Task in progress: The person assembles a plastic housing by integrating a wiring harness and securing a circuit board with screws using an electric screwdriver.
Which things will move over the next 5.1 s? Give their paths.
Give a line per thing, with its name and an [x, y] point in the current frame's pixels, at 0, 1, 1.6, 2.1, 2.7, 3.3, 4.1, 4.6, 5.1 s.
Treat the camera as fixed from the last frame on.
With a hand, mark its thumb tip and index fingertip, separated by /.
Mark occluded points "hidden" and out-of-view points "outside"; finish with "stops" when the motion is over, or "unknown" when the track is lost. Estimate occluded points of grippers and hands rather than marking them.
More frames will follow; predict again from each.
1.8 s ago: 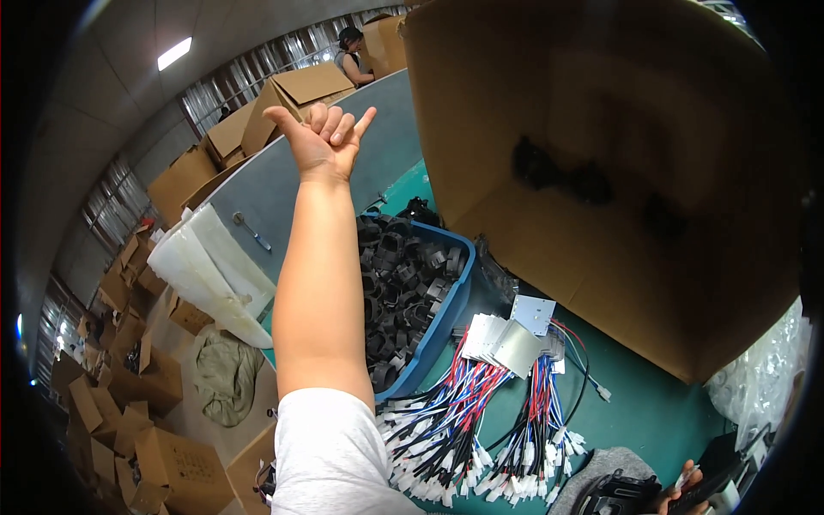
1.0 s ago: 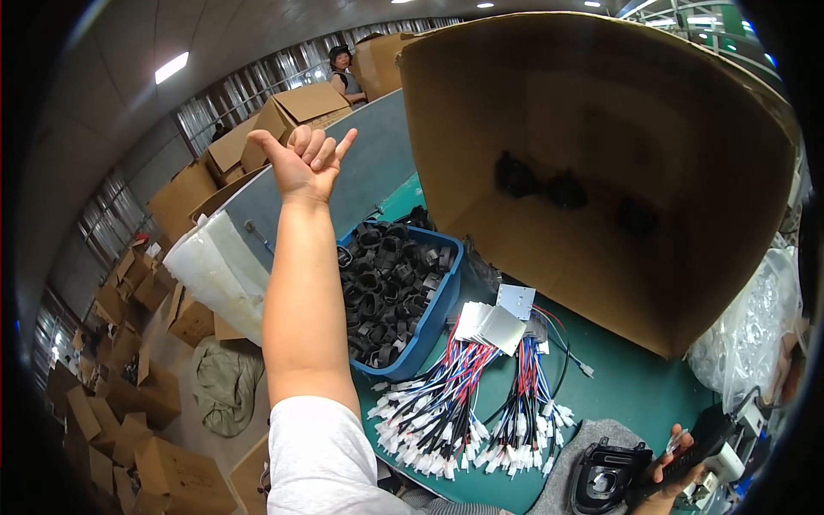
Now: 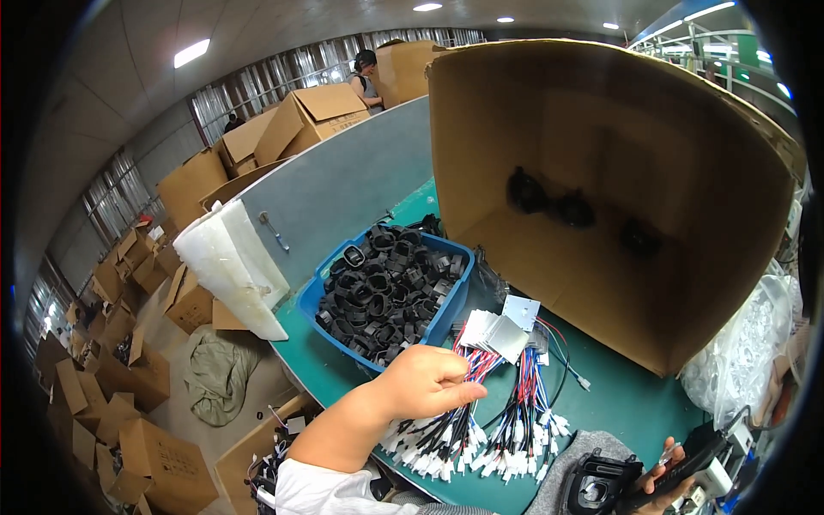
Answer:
right hand: [687, 487]/[676, 445] [702, 478]/[695, 443] [705, 474]/[694, 442] [701, 469]/[691, 438] [700, 478]/[691, 440] [704, 475]/[696, 441] [695, 491]/[689, 447] [692, 478]/[684, 451] [688, 495]/[684, 450]

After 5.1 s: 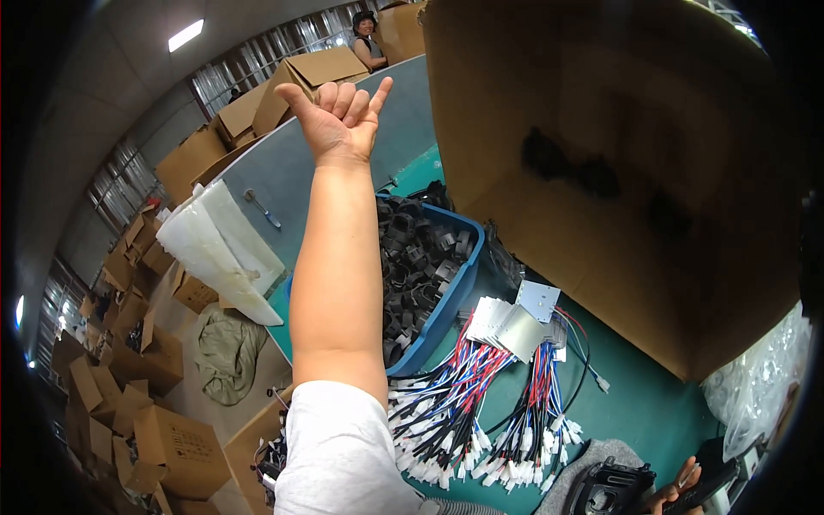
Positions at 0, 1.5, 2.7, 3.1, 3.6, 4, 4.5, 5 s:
black electric screwdriver: [702, 492] outside outside outside [658, 513] [657, 501] [693, 489] [688, 488]
small clear lens: hidden [644, 497] [610, 506] [623, 483] [593, 456] [591, 458] [592, 491] [593, 495]
left hand: [288, 81]/[326, 117] outside/[617, 500] [614, 493]/[621, 486] [611, 490]/[607, 480] [586, 453]/[586, 443] [583, 453]/[585, 447] [587, 485]/[590, 478] [589, 487]/[589, 480]
right hand: outside/[695, 468] outside/[666, 483] outside/[628, 497] outside/[646, 491] outside/[652, 489] [664, 511]/[648, 482] outside/[681, 473] outside/[677, 476]

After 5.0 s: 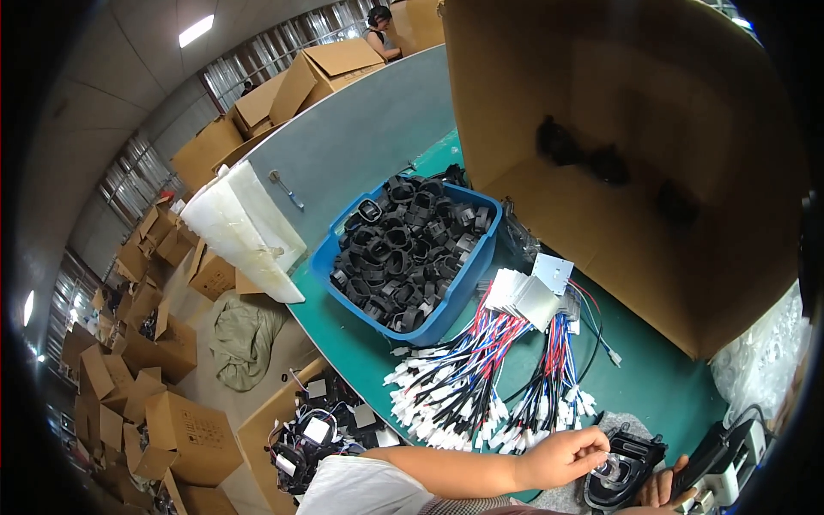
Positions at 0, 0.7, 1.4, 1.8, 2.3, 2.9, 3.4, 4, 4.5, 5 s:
black electric screwdriver: [698, 466] [693, 469] [711, 503] [711, 504] [725, 491] [723, 484] [719, 471] [717, 462] stops
small clear lens: [606, 467] [606, 468] [609, 450] [604, 445] [614, 472] [617, 471] [613, 466] [617, 472] stops
left hand: [602, 459]/[603, 452] [602, 458]/[605, 450] [603, 447]/[606, 438] [592, 446]/[595, 436] [615, 468]/[618, 464] [609, 470]/[616, 466] [590, 491]/[610, 476] [568, 396]/[578, 381] [456, 227]/[451, 209] [458, 220]/[447, 211]
right hand: [688, 500]/[687, 453] [692, 487]/[691, 446] outside/[741, 453] unknown

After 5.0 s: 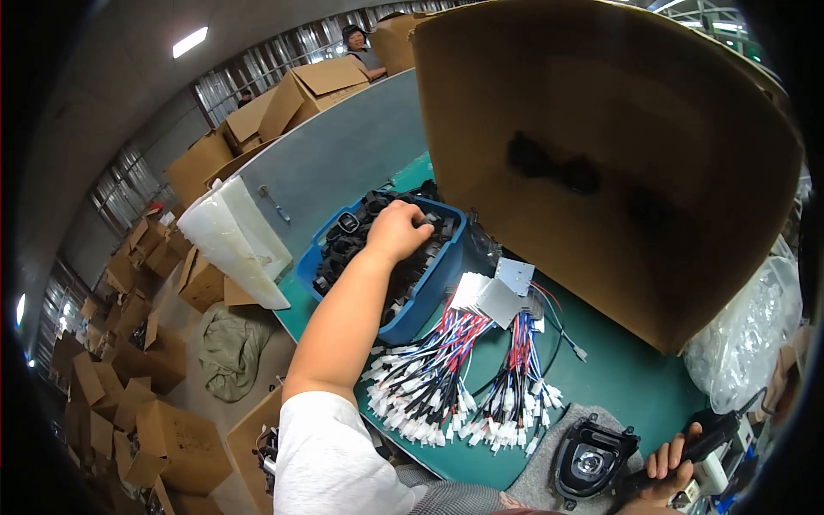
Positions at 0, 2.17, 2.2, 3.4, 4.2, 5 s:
left hand: [428, 229]/[418, 221] [426, 243]/[420, 241] [426, 243]/[421, 241] [426, 243]/[423, 240] [416, 231]/[412, 229] [416, 223]/[409, 222]
right hand: [686, 462]/[697, 420] [680, 469]/[680, 425] [680, 468]/[680, 425] [677, 458]/[682, 419] stops

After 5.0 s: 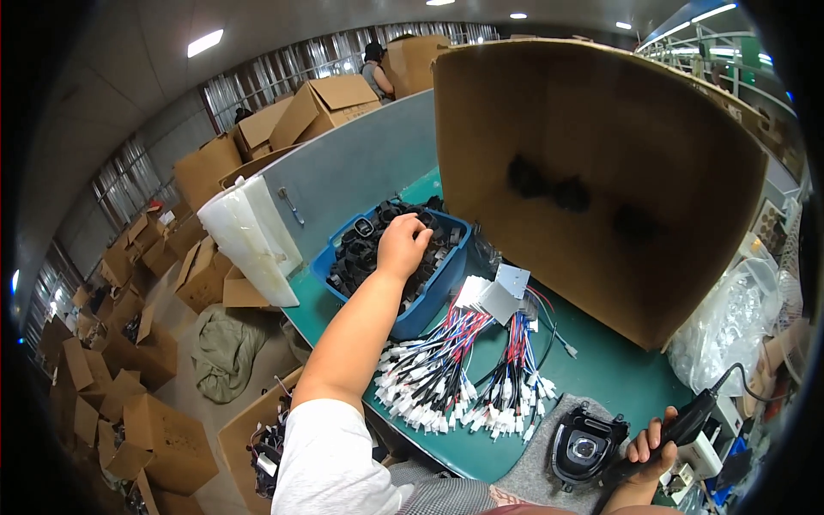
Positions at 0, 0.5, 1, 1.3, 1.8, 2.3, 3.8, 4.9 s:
black electric screwdriver: [672, 431] [675, 449] [690, 443] [691, 445] [689, 441] [688, 441] [682, 436] [692, 468]
black plastic lens retainer: [425, 223] [528, 316] hidden hidden hidden hidden hidden hidden
circuit board with wiring harness: hidden hidden hidden hidden hidden hidden [500, 251] [546, 402]
left hand: [430, 232]/[423, 231] [517, 338]/[512, 326] [571, 458]/[578, 451] [566, 459]/[574, 453] [564, 456]/[572, 452] [560, 410]/[581, 386] [512, 282]/[499, 221] [513, 419]/[567, 378]
right hand: [671, 443]/[671, 406] [684, 459]/[686, 414] [706, 453]/[699, 403] [706, 457]/[698, 407] [703, 453]/[696, 402] [701, 453]/[696, 407] [691, 442]/[690, 402] [703, 478]/[712, 429]

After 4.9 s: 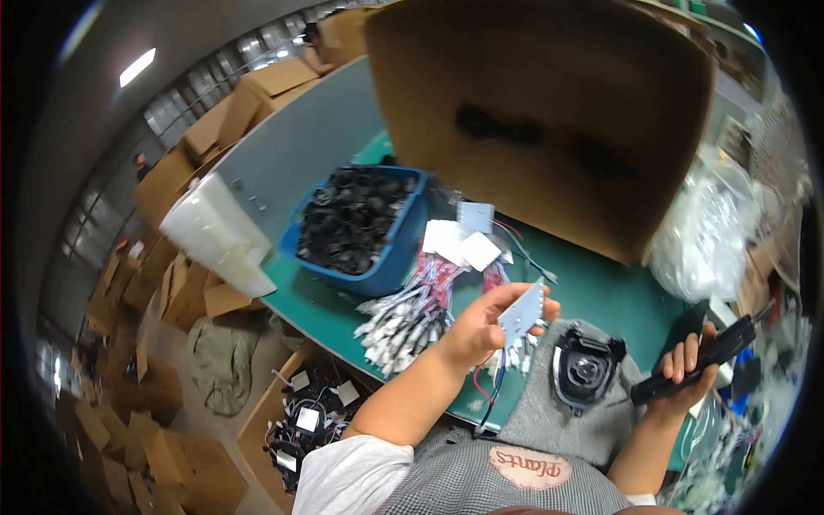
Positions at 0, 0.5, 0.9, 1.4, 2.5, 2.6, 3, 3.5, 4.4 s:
black electric screwdriver: [698, 360] [738, 419] [736, 412] [739, 398] [741, 399] [742, 393] [719, 383] [695, 356] [676, 353]
circuit board with wiring harness: [521, 314] [553, 332] [560, 339] [560, 341] [560, 341] [559, 342] [573, 355] [584, 357] [588, 360]
left hand: [490, 337]/[539, 289] [543, 351]/[554, 308] [558, 359]/[559, 311] [560, 361]/[557, 313] [559, 361]/[557, 315] [557, 360]/[557, 315] [568, 390]/[571, 327] [579, 379]/[592, 335] [580, 381]/[596, 337]
right hand: [713, 368]/[707, 317] [739, 454]/[768, 391] [738, 417]/[757, 387] [725, 389]/[747, 370] [733, 395]/[751, 372] [732, 394]/[745, 365] [716, 413]/[724, 358] [691, 374]/[692, 326] [652, 368]/[662, 333]

